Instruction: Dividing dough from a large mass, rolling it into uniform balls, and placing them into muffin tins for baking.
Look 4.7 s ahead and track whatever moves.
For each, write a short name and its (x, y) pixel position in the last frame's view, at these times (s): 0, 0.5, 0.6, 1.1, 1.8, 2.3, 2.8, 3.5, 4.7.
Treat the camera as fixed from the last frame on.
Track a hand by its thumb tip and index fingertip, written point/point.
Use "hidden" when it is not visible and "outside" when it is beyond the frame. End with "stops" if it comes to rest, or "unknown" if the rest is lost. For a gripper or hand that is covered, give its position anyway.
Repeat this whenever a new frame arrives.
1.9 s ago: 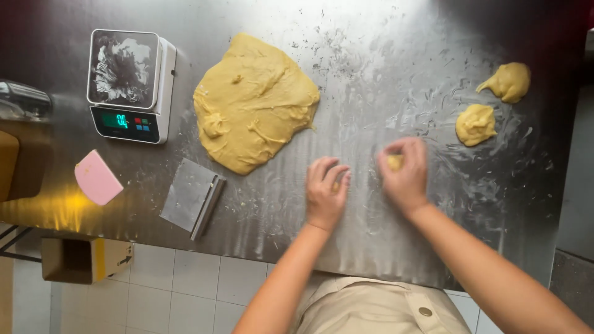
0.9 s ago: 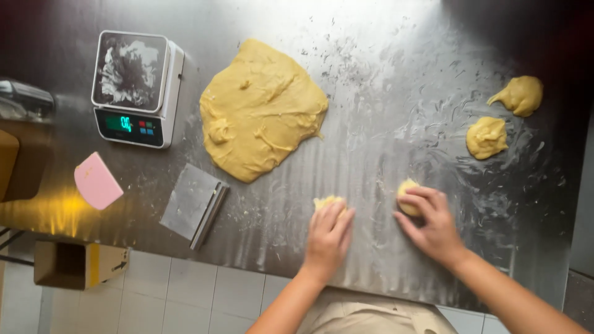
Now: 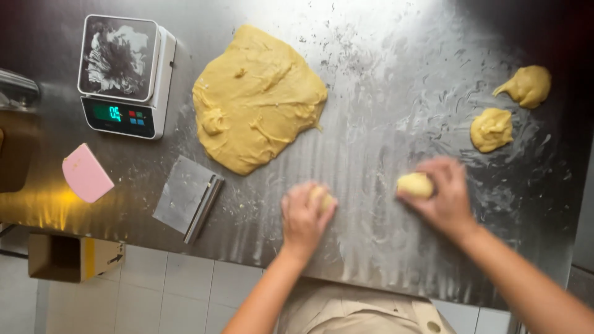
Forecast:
small yellow dough ball: (319, 198) (320, 178) hidden hidden hidden hidden (329, 205) hidden hidden
small yellow dough ball: (415, 186) (406, 157) (389, 162) (385, 194) (391, 162) (385, 195) (409, 205) (393, 201) (390, 188)
left hand: (336, 197)/(331, 185) (336, 183)/(325, 168) (350, 175)/(340, 163) (354, 192)/(348, 179) (347, 171)/(341, 155) (353, 191)/(346, 178) (344, 208)/(340, 197) (354, 189)/(346, 180) (352, 185)/(347, 175)
right hand: (398, 188)/(414, 168) (388, 163)/(405, 150) (370, 167)/(382, 156) (373, 198)/(377, 185) (372, 164)/(384, 154) (373, 186)/(380, 177) (395, 206)/(407, 192) (383, 195)/(393, 185) (375, 188)/(383, 176)

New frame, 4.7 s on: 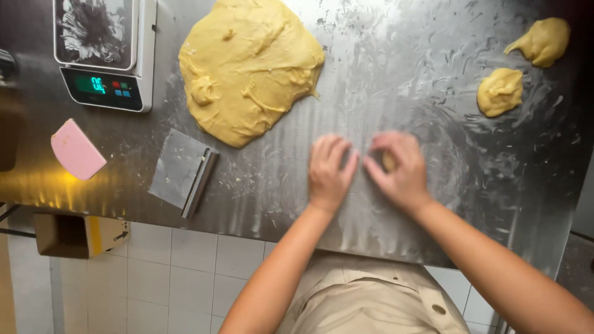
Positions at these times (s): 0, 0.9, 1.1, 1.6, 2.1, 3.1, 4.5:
small yellow dough ball: hidden (337, 184) (326, 162) (339, 166) (341, 195) (341, 307) outside
small yellow dough ball: (390, 161) (407, 185) (409, 145) (399, 166) (416, 180) outside outside
left hand: (351, 159)/(345, 148) (353, 187)/(346, 175) (339, 157)/(333, 147) (353, 164)/(346, 158) (346, 201)/(341, 172) (354, 306)/(358, 292) outside
right hand: (374, 161)/(383, 148) (388, 190)/(394, 179) (385, 153)/(397, 144) (389, 156)/(394, 152) (407, 193)/(405, 152) outside outside

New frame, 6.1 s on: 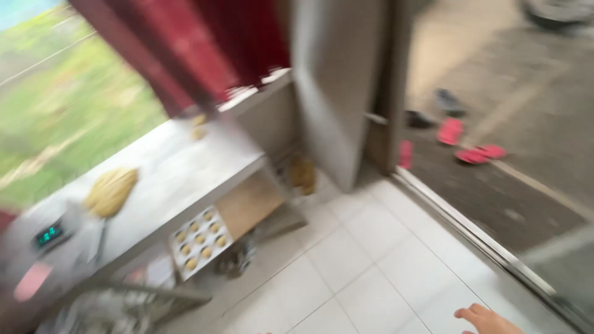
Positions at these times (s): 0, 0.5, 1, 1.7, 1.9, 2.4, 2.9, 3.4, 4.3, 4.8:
small yellow dough piece: (198, 134) (198, 134) (195, 139) (138, 188) (130, 211) (112, 235) (118, 200) hidden hidden (158, 169)
small yellow dough piece with a tail: (199, 119) (199, 119) (199, 119) (199, 119) (199, 119) (199, 119) (199, 119) (197, 123) (184, 151) (184, 156)
right hand: (463, 327)/(452, 311) (248, 233)/(241, 221) (196, 149)/(194, 133) (140, 174)/(128, 166) (162, 151)/(163, 139) (161, 172)/(157, 163) (157, 180)/(151, 168) (188, 126)/(184, 116) (173, 152)/(172, 146) (171, 154)/(171, 151)

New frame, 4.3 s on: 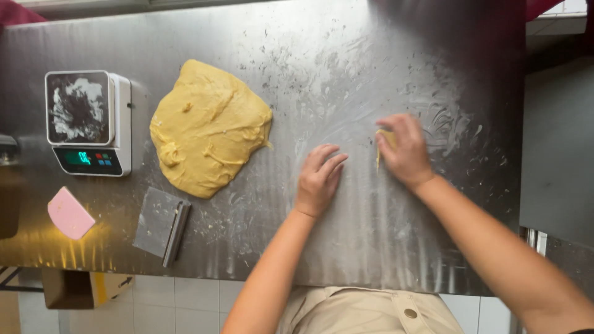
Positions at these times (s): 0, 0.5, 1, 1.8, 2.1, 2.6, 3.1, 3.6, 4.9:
small yellow dough piece: hidden (327, 178) hidden hidden hidden hidden (304, 189) (304, 198) (310, 202)
small yellow dough piece with a tail: (386, 141) (383, 157) (377, 177) (373, 173) (394, 140) (380, 164) (386, 184) (402, 178) (412, 170)
left hand: (341, 176)/(342, 163) (349, 182)/(340, 167) (346, 199)/(339, 186) (345, 179)/(338, 169) (335, 165)/(326, 152) (346, 180)/(338, 166) (346, 196)/(339, 185) (332, 211)/(327, 197) (338, 203)/(329, 189)
right hand: (377, 152)/(382, 137) (371, 155)/(375, 147) (367, 186)/(372, 178) (361, 170)/(370, 163) (374, 143)/(388, 132) (365, 169)/(375, 159) (369, 187)/(375, 174) (388, 189)/(394, 176) (394, 168)/(403, 156)

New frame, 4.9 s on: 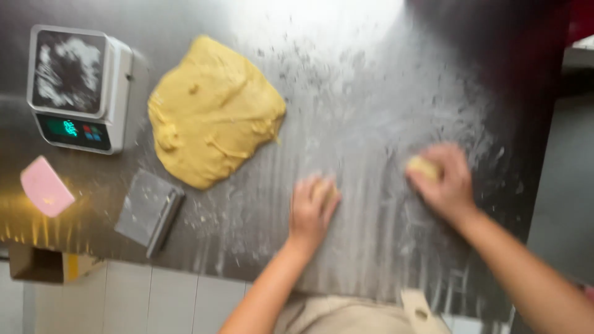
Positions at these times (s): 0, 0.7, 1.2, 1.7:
small yellow dough piece: (322, 192) (336, 183) (330, 194) hidden
small yellow dough piece with a tail: (423, 168) (410, 181) (424, 177) (420, 140)
left hand: (342, 193)/(335, 177) (352, 197)/(349, 184) (342, 193)/(339, 178) (344, 166)/(338, 151)
right hand: (406, 164)/(419, 152) (394, 188)/(402, 174) (408, 176)/(419, 162) (396, 143)/(412, 133)

